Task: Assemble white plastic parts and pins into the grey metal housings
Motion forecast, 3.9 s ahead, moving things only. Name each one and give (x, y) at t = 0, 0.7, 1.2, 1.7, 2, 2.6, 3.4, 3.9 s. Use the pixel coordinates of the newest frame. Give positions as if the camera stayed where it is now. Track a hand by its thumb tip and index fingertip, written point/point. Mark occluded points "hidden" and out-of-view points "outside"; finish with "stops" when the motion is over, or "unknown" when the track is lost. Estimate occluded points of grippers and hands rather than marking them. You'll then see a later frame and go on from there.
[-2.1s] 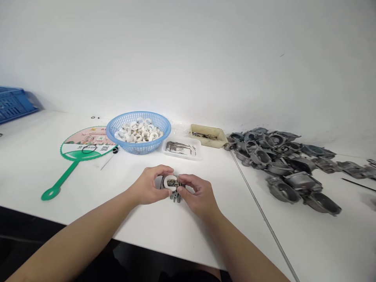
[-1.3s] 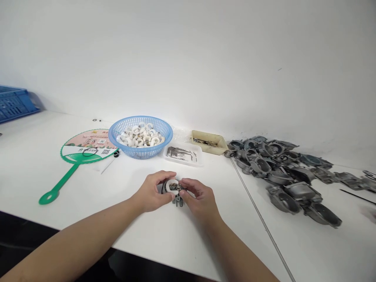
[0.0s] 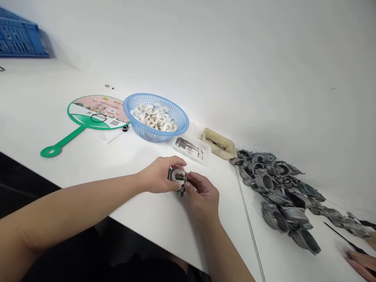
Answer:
right hand: (186, 182)/(188, 173) (187, 182)/(191, 172) (187, 181)/(190, 171) (209, 167)/(209, 161) (199, 148)/(197, 145) (191, 146)/(188, 145) (194, 141)/(191, 138) (202, 148)/(197, 147)

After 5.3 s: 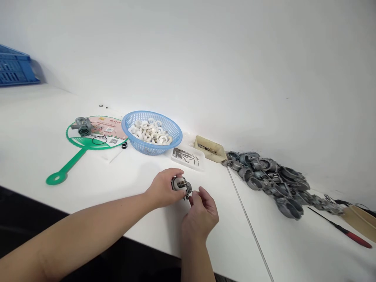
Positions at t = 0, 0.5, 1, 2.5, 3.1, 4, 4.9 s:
right hand: (195, 190)/(200, 188) (190, 198)/(192, 193) (190, 195)/(195, 191) (191, 194)/(192, 191) (191, 193)/(189, 186) (190, 191)/(188, 181) (188, 192)/(188, 183)

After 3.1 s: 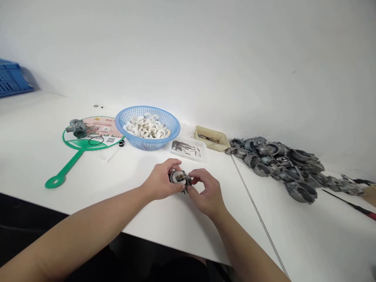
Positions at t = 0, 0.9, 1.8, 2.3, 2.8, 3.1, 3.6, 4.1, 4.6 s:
right hand: (191, 185)/(188, 178) (190, 184)/(188, 173) (189, 184)/(188, 175) (189, 185)/(188, 175) (189, 186)/(188, 175) (189, 186)/(188, 175) (189, 184)/(188, 175) (187, 181)/(187, 173) (188, 180)/(189, 168)

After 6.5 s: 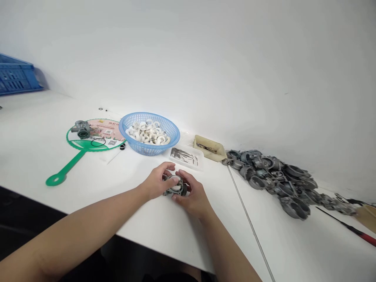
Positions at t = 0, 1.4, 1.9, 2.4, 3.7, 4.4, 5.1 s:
grey metal housing with white plastic part: (176, 186) (320, 256) hidden hidden hidden hidden hidden
grey metal housing: (82, 129) (82, 129) (82, 129) hidden (179, 191) (178, 188) (177, 186)
left hand: (177, 179)/(175, 166) (170, 174)/(167, 172) (157, 160)/(155, 152) unknown
right hand: (173, 196)/(178, 171) (301, 243)/(331, 247) (221, 190)/(235, 176) (194, 184)/(201, 171) (177, 202)/(181, 178) (174, 195)/(180, 179) (177, 194)/(183, 177)

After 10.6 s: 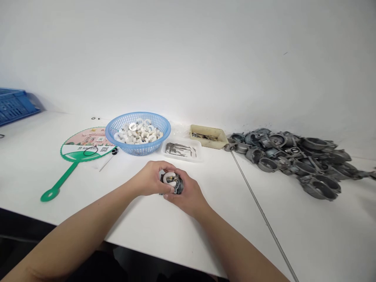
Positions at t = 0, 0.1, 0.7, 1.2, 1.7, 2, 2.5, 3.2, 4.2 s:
right hand: (167, 195)/(169, 171) (167, 195)/(168, 171) (166, 194)/(166, 169) (174, 188)/(173, 173) (177, 181)/(175, 175) stops

